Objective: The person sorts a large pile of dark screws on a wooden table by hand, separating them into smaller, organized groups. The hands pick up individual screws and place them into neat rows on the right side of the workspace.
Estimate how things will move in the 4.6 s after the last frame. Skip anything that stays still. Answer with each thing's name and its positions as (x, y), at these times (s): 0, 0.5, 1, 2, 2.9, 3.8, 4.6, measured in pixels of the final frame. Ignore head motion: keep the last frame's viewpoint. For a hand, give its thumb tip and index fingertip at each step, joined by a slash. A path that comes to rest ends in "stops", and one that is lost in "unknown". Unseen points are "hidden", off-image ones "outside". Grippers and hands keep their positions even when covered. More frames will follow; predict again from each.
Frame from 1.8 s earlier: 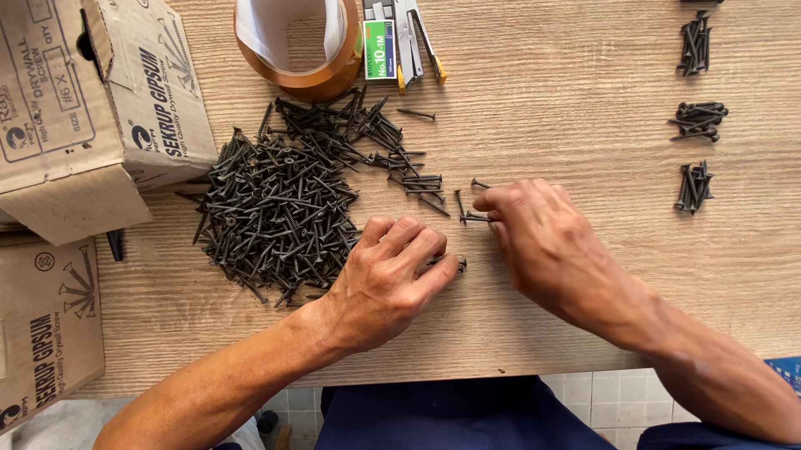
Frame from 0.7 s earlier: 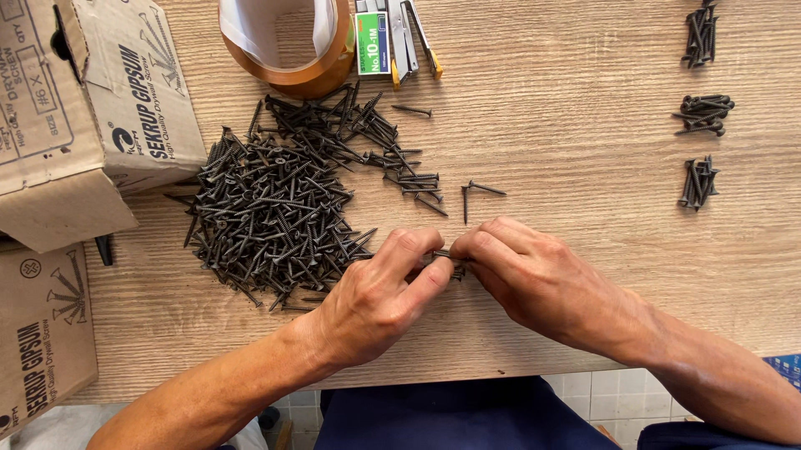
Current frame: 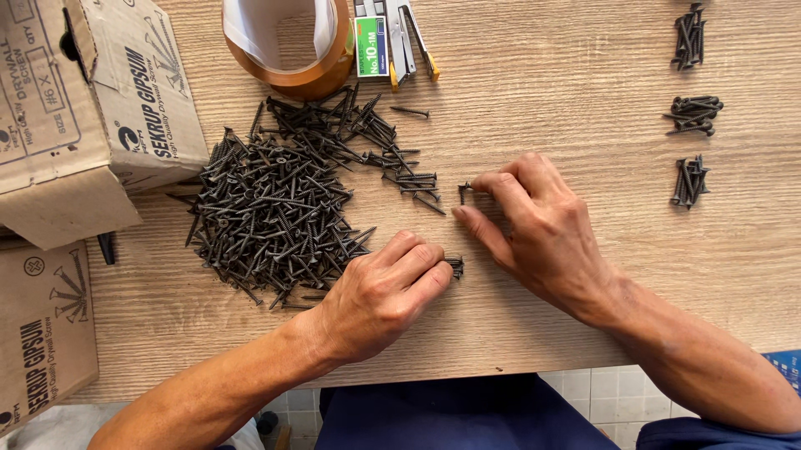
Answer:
small bunch of black screws: (451, 266) (449, 267) (441, 267) (441, 267) (434, 263) (446, 260) (449, 260)
left hand: (441, 268)/(440, 272) (449, 274)/(436, 259) (428, 239)/(412, 220) (442, 242)/(400, 182) (432, 283)/(424, 228) (420, 256)/(431, 236) (437, 284)/(435, 237)
right hand: (460, 208)/(479, 188) (461, 198)/(466, 193) (436, 207)/(440, 201) (479, 219)/(488, 206) (439, 264)/(443, 220) (505, 258)/(445, 236) (506, 259)/(441, 221)

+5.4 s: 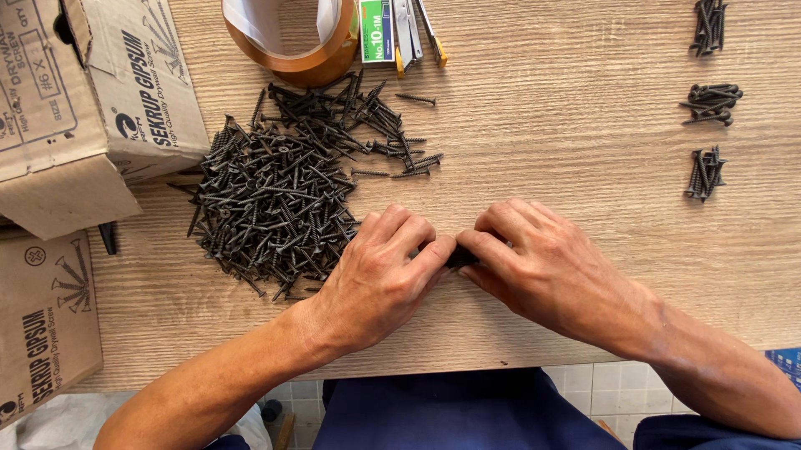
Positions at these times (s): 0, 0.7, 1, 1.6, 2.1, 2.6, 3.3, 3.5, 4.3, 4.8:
small bunch of black screws: (458, 256) (454, 247) (524, 260) (705, 231) (724, 233) (717, 234) (707, 236) stops
small bunch of black screws: hidden hidden hidden hidden hidden hidden hidden (438, 207) (449, 239) (455, 234)
left hand: (438, 250)/(448, 240) (443, 258)/(453, 250) (513, 279)/(519, 267) (687, 239)/(698, 236) (689, 229)/(707, 224) (633, 236)/(621, 215) (386, 167)/(395, 161) (399, 178)/(403, 191) (389, 183)/(390, 190) (435, 215)/(438, 221)
right hand: (462, 264)/(467, 242) (491, 257)/(466, 245) (550, 279)/(526, 257) (722, 248)/(705, 221) (723, 242)/(716, 216) (640, 257)/(642, 227) (426, 171)/(434, 169) (455, 201)/(459, 200) (458, 241)/(469, 233) (467, 193)/(466, 191)

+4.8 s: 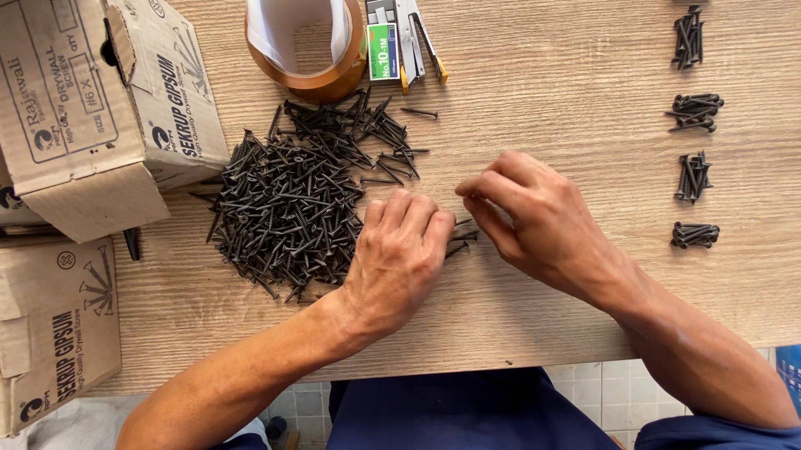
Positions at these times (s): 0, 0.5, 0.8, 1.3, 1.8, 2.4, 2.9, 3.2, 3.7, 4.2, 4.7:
left hand: (439, 221)/(441, 226) (451, 239)/(446, 246) (447, 241)/(446, 247) (443, 238)/(444, 247) (447, 240)/(443, 248) (455, 241)/(441, 236) (465, 247)/(440, 232) (416, 181)/(395, 173) (390, 197)/(391, 195) (394, 193)/(404, 196) (441, 195)/(445, 189)
right hand: (468, 200)/(467, 198) (424, 151)/(423, 142) (422, 167)/(432, 163) (431, 163)/(445, 161) (425, 167)/(435, 166) (461, 241)/(475, 239) (458, 179)/(460, 166) (430, 158)/(426, 139) (470, 164)/(461, 153) (521, 165)/(526, 158) (468, 172)/(470, 170)

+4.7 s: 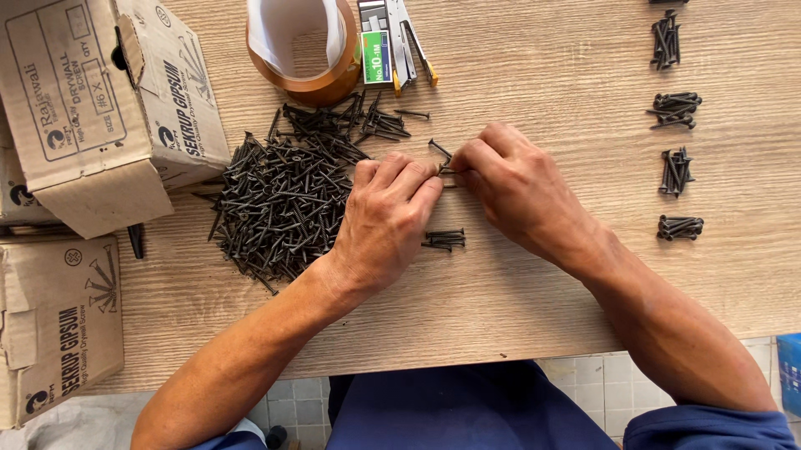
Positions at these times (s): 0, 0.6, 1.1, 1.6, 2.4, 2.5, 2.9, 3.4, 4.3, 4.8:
small bunch of black screws: (444, 239) (444, 239) (444, 239) (444, 239) (436, 234) (436, 233) (437, 231) (437, 230) (482, 256) (661, 283)
left hand: (434, 192)/(438, 185) (415, 188)/(446, 142) (414, 190)/(440, 139) (412, 194)/(441, 147) (409, 242)/(444, 184) (423, 239)/(443, 185) (429, 241)/(438, 200) (426, 241)/(435, 200) (465, 283)/(473, 268) (632, 296)/(634, 299)
right hand: (461, 170)/(462, 168) (472, 167)/(483, 168) (455, 170)/(464, 155) (445, 149)/(460, 151) (450, 242)/(446, 221) (447, 237)/(450, 228) (452, 235)/(453, 227) (449, 236)/(464, 239) (493, 265)/(499, 269) (680, 291)/(675, 279)

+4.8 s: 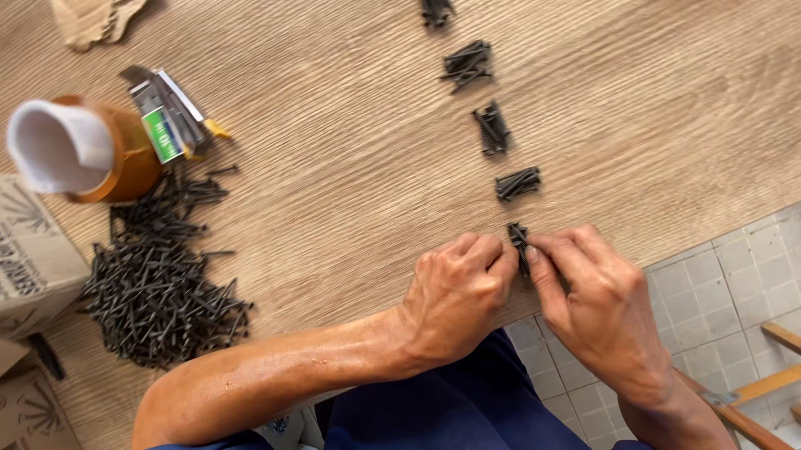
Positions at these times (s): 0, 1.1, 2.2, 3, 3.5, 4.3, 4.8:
small bunch of black screws: (519, 247) (540, 239) stops
a few loose black screws: hidden hidden hidden (235, 313) (276, 249) (267, 246) (261, 238)
left hand: (501, 268)/(502, 271) (498, 257)/(507, 258) (442, 279)/(436, 284) (217, 317)/(206, 314) (243, 273)/(246, 265) (243, 257)/(246, 257) (241, 257)/(240, 254)
right hand: (532, 252)/(528, 240) (566, 227)/(560, 224) (478, 279)/(470, 264) (265, 292)/(231, 293) (305, 241)/(286, 227) (295, 219)/(261, 221) (315, 255)/(327, 236)

